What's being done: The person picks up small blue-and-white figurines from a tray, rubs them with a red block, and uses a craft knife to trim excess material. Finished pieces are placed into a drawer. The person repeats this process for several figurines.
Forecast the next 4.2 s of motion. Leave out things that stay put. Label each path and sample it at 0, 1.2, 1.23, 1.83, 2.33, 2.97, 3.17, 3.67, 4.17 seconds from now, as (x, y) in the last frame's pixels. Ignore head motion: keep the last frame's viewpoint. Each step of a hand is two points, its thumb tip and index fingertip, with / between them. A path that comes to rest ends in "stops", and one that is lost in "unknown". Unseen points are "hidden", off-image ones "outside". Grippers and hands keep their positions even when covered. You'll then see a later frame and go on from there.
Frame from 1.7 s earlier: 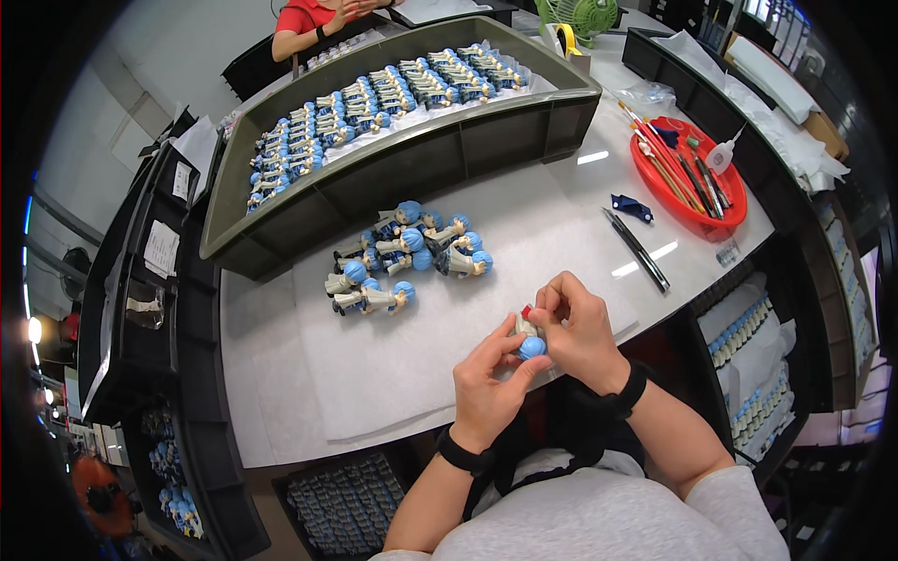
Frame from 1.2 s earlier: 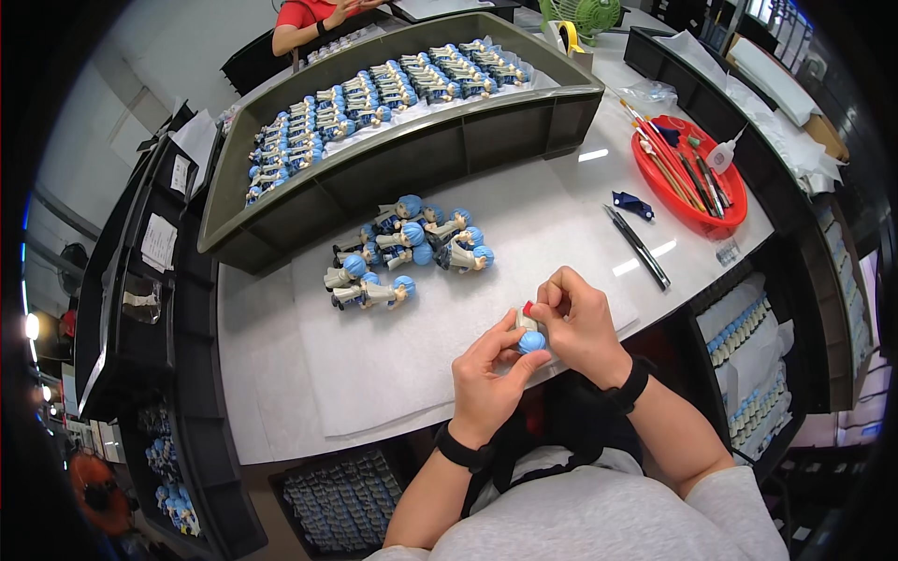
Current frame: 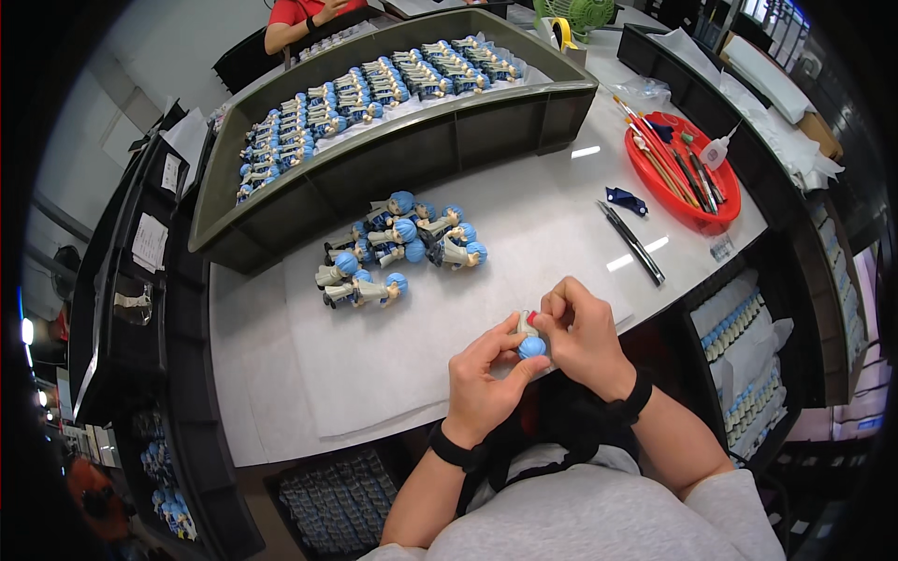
blue-haired figurine: (530, 338) (503, 327) (500, 327) (489, 322) stops
small red block: (533, 317) (559, 272) stops
left hand: (541, 362)/(525, 337) (474, 327)/(487, 308) (467, 325)/(484, 306) (460, 319)/(469, 304) (456, 321)/(465, 295) (464, 327)/(454, 294) stops
right hand: (538, 314)/(555, 312) (554, 286)/(560, 260) (542, 302)/(544, 270) (521, 314)/(501, 302) (511, 339)/(508, 299) (505, 349)/(508, 300) stops

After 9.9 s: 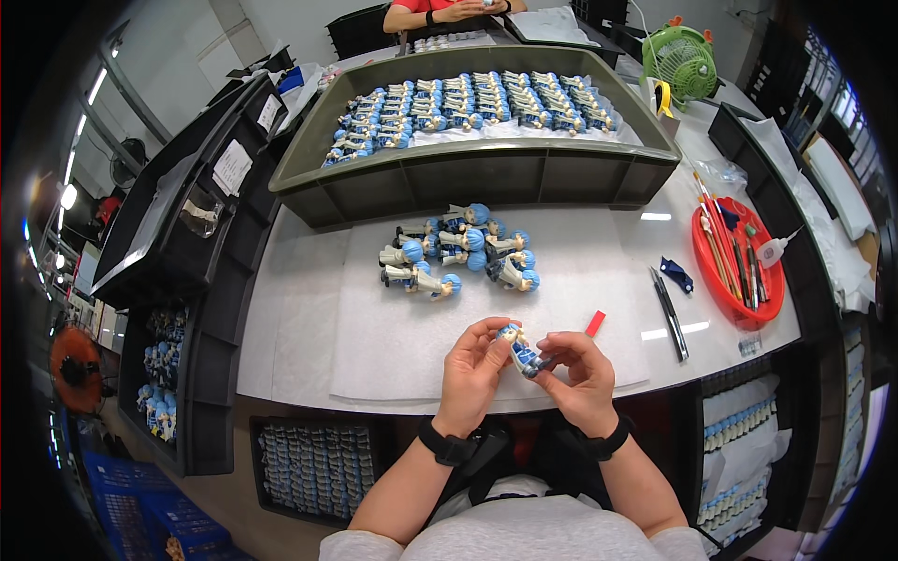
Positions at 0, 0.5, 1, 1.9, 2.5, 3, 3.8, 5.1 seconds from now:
black craft knife: (669, 314) (669, 314) (669, 314) (670, 314) (619, 329) (607, 355) stops
left hand: (503, 344)/(507, 318) (501, 348)/(504, 311) (500, 343)/(503, 311) (521, 357)/(524, 325) (524, 354)/(523, 328) (529, 355)/(523, 328) stops
right hand: (533, 375)/(547, 337) (537, 370)/(543, 337) (540, 366)/(545, 338) (667, 305)/(673, 278) (621, 345)/(618, 319) (559, 356)/(587, 358) stops

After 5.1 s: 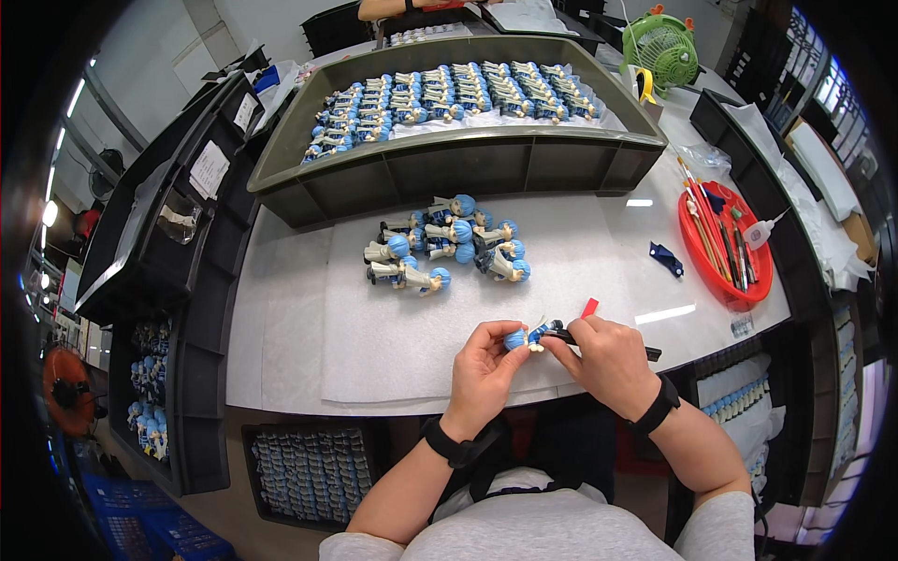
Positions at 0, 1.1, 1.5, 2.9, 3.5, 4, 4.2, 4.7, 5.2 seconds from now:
blue-haired figurine: (530, 337) (531, 339) (531, 339) (532, 339) (533, 340) (530, 344) (530, 348) (529, 352) (691, 354)
black craft knife: (599, 342) (600, 342) (600, 343) (599, 344) (609, 335) (638, 302) (647, 317) stops
left hand: (527, 349)/(521, 324) (528, 352)/(522, 326) (528, 352)/(523, 329) (528, 357)/(524, 332) (526, 354)/(524, 328) (507, 337)/(516, 317) (513, 346)/(519, 317) (514, 354)/(512, 316) (477, 339)/(480, 315)
right hand: (548, 345)/(582, 347) (548, 344)/(582, 348) (549, 346)/(582, 348) (548, 345)/(583, 348) (579, 328)/(601, 329) (608, 328)/(602, 307) (564, 352)/(545, 338) (544, 379)/(552, 340) (694, 368)/(705, 350)

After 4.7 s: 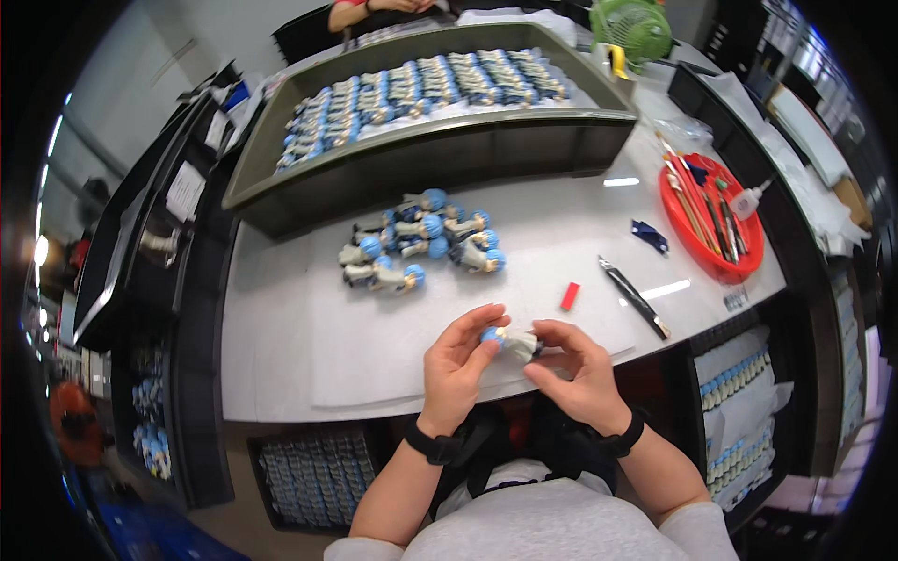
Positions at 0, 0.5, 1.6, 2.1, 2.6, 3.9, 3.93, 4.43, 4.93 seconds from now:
blue-haired figurine: (511, 342) (684, 331) hidden hidden hidden hidden hidden hidden hidden
blue-haired figurine: (476, 243) (476, 243) (476, 243) (476, 243) (473, 246) (495, 327) stops
left hand: (496, 346)/(491, 308) (457, 334)/(458, 310) (485, 341)/(488, 323) (521, 374)/(531, 357) (469, 283)/(478, 262) (480, 335)/(477, 302) stops
right hand: (529, 369)/(534, 328) (688, 345)/(698, 326) (746, 439)/(751, 436) (650, 333)/(639, 332) (515, 347)/(510, 344) (514, 354)/(526, 304) (515, 352)/(528, 301) (512, 368)/(523, 314) (510, 372)/(520, 316)

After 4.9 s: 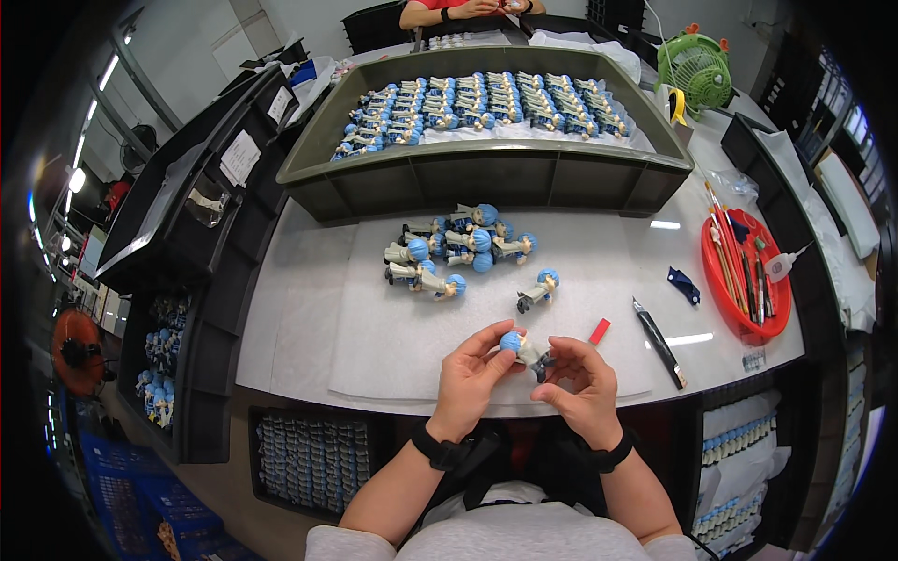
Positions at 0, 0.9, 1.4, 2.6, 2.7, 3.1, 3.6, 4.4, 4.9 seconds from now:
blue-haired figurine: (526, 352) (544, 351) (751, 509) hidden hidden hidden hidden hidden hidden
blue-haired figurine: (537, 290) (537, 290) (537, 290) (537, 290) (537, 290) (527, 312) (513, 341) stops
left hand: (512, 352)/(512, 320) (476, 362)/(474, 322) (474, 348)/(479, 328) (553, 412)/(570, 398) (540, 382)/(558, 362) (559, 290)/(544, 273) (502, 323)/(514, 305) (489, 334)/(499, 312) (487, 334)/(498, 314)
right hand: (530, 394)/(550, 342) (569, 369)/(576, 340) (748, 510)/(754, 509) (733, 390)/(731, 381) (649, 389)/(647, 382) (544, 352)/(538, 357) (532, 374)/(542, 331) (538, 366)/(540, 334) (536, 368)/(545, 334)

